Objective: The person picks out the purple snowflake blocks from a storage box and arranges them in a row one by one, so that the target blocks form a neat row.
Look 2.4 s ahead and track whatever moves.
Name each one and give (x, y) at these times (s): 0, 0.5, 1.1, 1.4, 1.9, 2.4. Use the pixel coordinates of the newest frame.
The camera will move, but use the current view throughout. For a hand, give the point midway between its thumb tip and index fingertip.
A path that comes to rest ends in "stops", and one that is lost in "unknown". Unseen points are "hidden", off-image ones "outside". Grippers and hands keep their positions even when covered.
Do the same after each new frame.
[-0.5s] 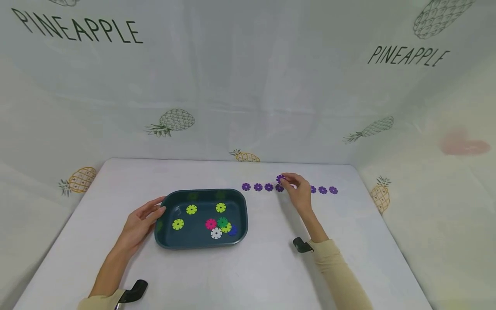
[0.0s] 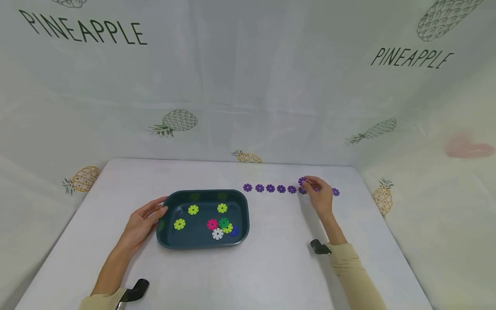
purple snowflake block: (302, 181) (322, 183) (338, 188) (344, 191) stops
right hand: (308, 181) (329, 183) (345, 188) (353, 191) (354, 194) (358, 192)

